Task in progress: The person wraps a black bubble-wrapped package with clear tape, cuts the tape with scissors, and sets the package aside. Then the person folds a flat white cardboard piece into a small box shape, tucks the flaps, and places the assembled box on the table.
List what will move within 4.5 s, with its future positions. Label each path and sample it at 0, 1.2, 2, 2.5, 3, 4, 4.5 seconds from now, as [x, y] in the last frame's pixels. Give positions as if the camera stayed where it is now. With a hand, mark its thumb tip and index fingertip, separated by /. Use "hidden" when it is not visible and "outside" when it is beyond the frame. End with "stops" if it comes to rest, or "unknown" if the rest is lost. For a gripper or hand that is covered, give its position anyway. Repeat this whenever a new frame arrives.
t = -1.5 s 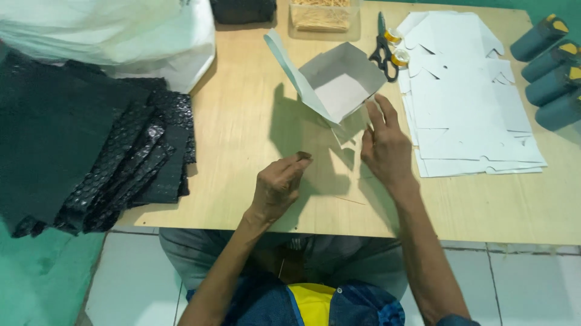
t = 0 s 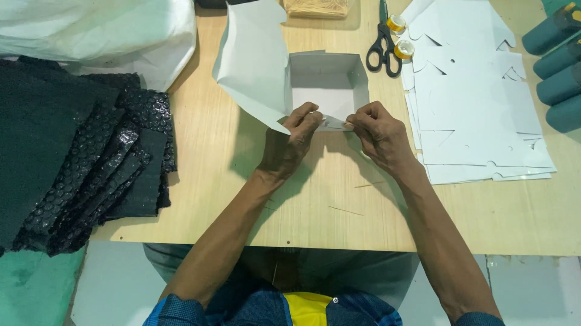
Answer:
white cardboard box: [320, 91] [306, 112] [305, 113] [304, 113] [301, 114] [224, 60] [224, 60]
left hand: [316, 123]/[320, 119] [278, 106]/[274, 123] [273, 98]/[274, 84] [272, 100]/[272, 85] [294, 152]/[258, 115] [211, 93]/[186, 81] [210, 94]/[188, 82]
right hand: [351, 121]/[346, 121] [338, 130]/[337, 102] [330, 104]/[332, 78] [332, 104]/[330, 83] [335, 186]/[358, 103] [254, 111]/[269, 68] [254, 111]/[268, 68]

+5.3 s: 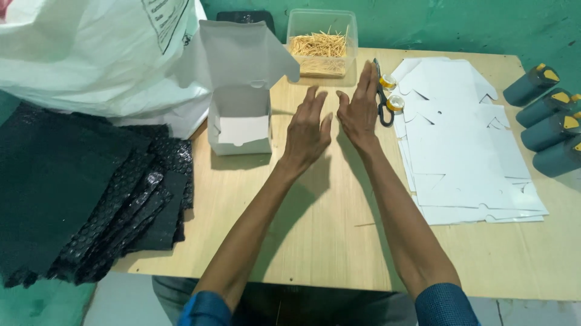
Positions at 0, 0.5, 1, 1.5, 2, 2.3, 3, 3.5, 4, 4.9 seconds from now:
clear plastic container of toothpicks: [321, 47] [322, 42] [323, 90] [326, 129] [324, 136] [325, 136] [320, 134] [325, 133] stops
left hand: [330, 116]/[327, 93] [307, 87]/[316, 56] [322, 118]/[322, 113] [315, 166]/[299, 155] [314, 168]/[297, 169] [314, 167]/[297, 168] stops
right hand: [339, 93]/[367, 60] [340, 71]/[336, 57] [338, 115]/[346, 114] [339, 162]/[342, 160] [336, 166]/[346, 163] [347, 163]/[345, 164] [348, 162]/[343, 164] [341, 163]/[346, 165] stops

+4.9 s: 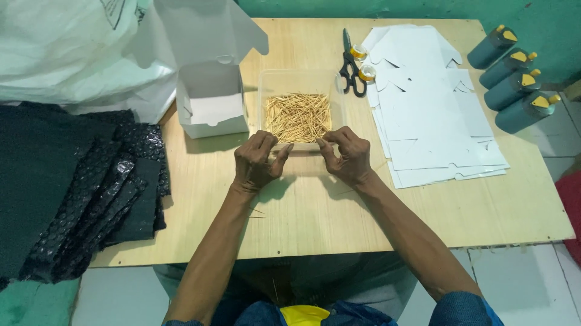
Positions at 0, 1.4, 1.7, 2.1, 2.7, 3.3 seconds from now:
clear plastic container of toothpicks: [300, 111] [305, 114] [308, 114] [314, 116] stops
left hand: [291, 145]/[276, 148] [291, 145]/[279, 138] [295, 154]/[275, 125] [319, 158]/[301, 137] [464, 160]/[464, 137] [521, 149]/[514, 109]
right hand: [316, 141]/[323, 141] [323, 144]/[327, 144] [328, 151]/[335, 128] [472, 134]/[494, 126] [516, 112]/[580, 103] [522, 119]/[575, 104]

